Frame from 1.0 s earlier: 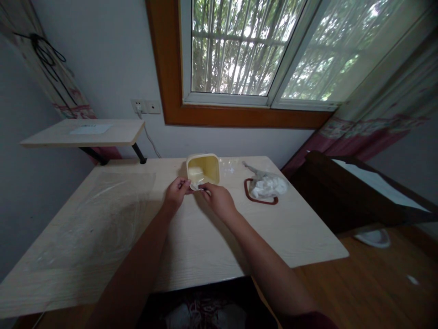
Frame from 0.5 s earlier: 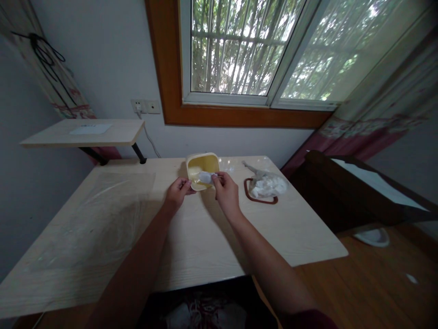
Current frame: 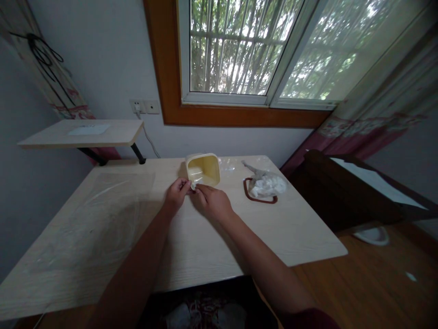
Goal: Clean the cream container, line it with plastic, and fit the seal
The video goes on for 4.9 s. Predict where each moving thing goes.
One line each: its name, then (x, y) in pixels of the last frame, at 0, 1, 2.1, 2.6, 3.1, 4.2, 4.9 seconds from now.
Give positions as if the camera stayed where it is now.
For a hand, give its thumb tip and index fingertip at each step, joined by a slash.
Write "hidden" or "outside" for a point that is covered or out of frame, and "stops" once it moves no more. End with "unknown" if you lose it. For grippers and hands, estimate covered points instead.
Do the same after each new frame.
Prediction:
cream plastic container: (203, 170) (204, 172) (199, 170) (194, 176) (194, 177) (195, 177) (188, 172)
small white wipe: (194, 186) (204, 182) (205, 179) (206, 175) (203, 183) (198, 183) (187, 179)
left hand: (192, 182)/(189, 185) (192, 182)/(189, 185) (190, 181)/(189, 185) (180, 178)/(175, 177) (180, 179)/(177, 185) (180, 179)/(175, 189) (176, 176)/(173, 182)
right hand: (198, 192)/(195, 188) (206, 194)/(203, 185) (211, 187)/(205, 181) (212, 186)/(207, 183) (211, 193)/(206, 188) (206, 200)/(200, 186) (193, 195)/(189, 182)

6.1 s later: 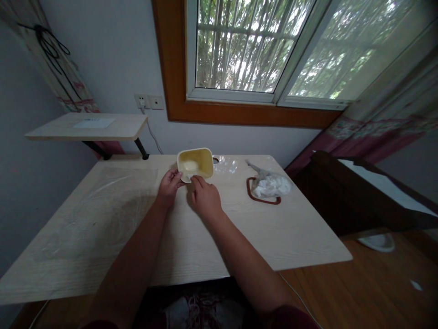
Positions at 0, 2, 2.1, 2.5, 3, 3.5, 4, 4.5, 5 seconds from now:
small white wipe: (187, 176) (187, 168) (187, 171) (189, 181) (203, 178) (204, 176) (195, 179) (189, 181) (203, 177)
right hand: (195, 192)/(192, 178) (190, 177)/(190, 175) unknown

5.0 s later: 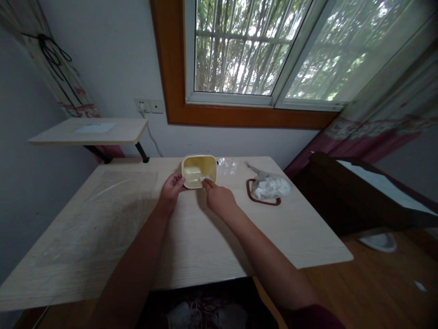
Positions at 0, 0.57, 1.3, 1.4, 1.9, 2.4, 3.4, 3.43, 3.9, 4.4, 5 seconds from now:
small white wipe: (203, 179) (202, 179) (198, 181) (205, 180) (193, 182) (200, 177) (201, 182) (199, 182) (186, 189) (193, 185) (184, 189)
left hand: (185, 179)/(183, 178) (184, 179)/(182, 178) (186, 179)/(183, 179) (186, 180)/(184, 179) (186, 180)/(184, 180) (181, 177)/(180, 177) (179, 178)/(175, 182) (179, 178)/(175, 182) (180, 179)/(177, 182) stops
right hand: (211, 193)/(203, 182) (210, 195)/(203, 182) (207, 198)/(200, 184) (213, 196)/(206, 184) (203, 192)/(196, 183) (208, 185)/(202, 180) (208, 193)/(202, 186) (208, 194)/(201, 187) (194, 202)/(189, 189) (200, 201)/(194, 188) (192, 204)/(184, 189)

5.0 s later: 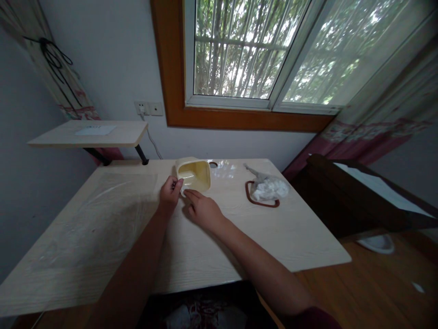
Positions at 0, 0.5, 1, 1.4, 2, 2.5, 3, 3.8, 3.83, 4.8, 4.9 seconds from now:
small white wipe: (183, 191) (193, 187) (187, 189) (186, 192) (200, 195) (230, 186) (237, 185) (246, 182) stops
left hand: (182, 181)/(178, 186) (183, 181)/(179, 187) (183, 181)/(179, 186) (182, 180)/(179, 186) (181, 180)/(178, 185) (181, 181)/(178, 186) (181, 181)/(177, 186) (181, 179)/(178, 186) (181, 179)/(178, 186) (168, 174)/(177, 180) (168, 174)/(177, 179)
right hand: (191, 207)/(184, 192) (200, 202)/(195, 189) (197, 204)/(190, 191) (195, 201)/(189, 195) (208, 203)/(202, 199) (240, 184)/(236, 183) unknown

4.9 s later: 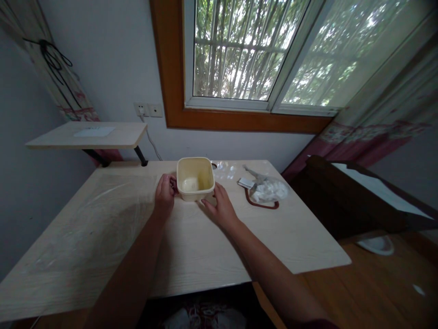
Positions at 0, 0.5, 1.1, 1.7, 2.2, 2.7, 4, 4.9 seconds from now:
clear plastic liner bag: (102, 222) (102, 222) (102, 222) (102, 222) (97, 223) (98, 222) (119, 236) (124, 221)
left hand: (167, 176)/(176, 181) (171, 177)/(176, 180) (169, 177)/(169, 179) (157, 192)/(153, 185) (147, 201)/(148, 194) (145, 198)/(146, 197) (136, 240)/(142, 227) (145, 214)/(146, 217)
right hand: (204, 201)/(209, 181) (204, 202)/(209, 182) (215, 201)/(213, 185) (216, 202)/(211, 189) (215, 203)/(210, 191) (215, 203)/(210, 191) (213, 204)/(208, 194) (212, 204)/(206, 197)

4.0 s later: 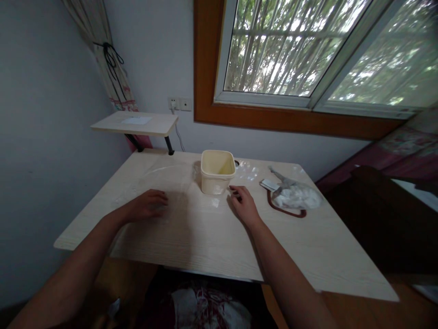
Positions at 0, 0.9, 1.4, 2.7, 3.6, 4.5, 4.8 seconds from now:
clear plastic liner bag: (152, 206) (158, 194) (170, 200) (171, 191) stops
left hand: (162, 214)/(168, 205) (172, 194)/(172, 197) (188, 195)/(188, 193) (178, 193)/(176, 196) stops
right hand: (234, 197)/(229, 187) (232, 197)/(227, 190) (233, 197)/(227, 191) (238, 191)/(238, 178) (232, 177)/(228, 171) (221, 177)/(221, 176) (235, 178)/(234, 175)

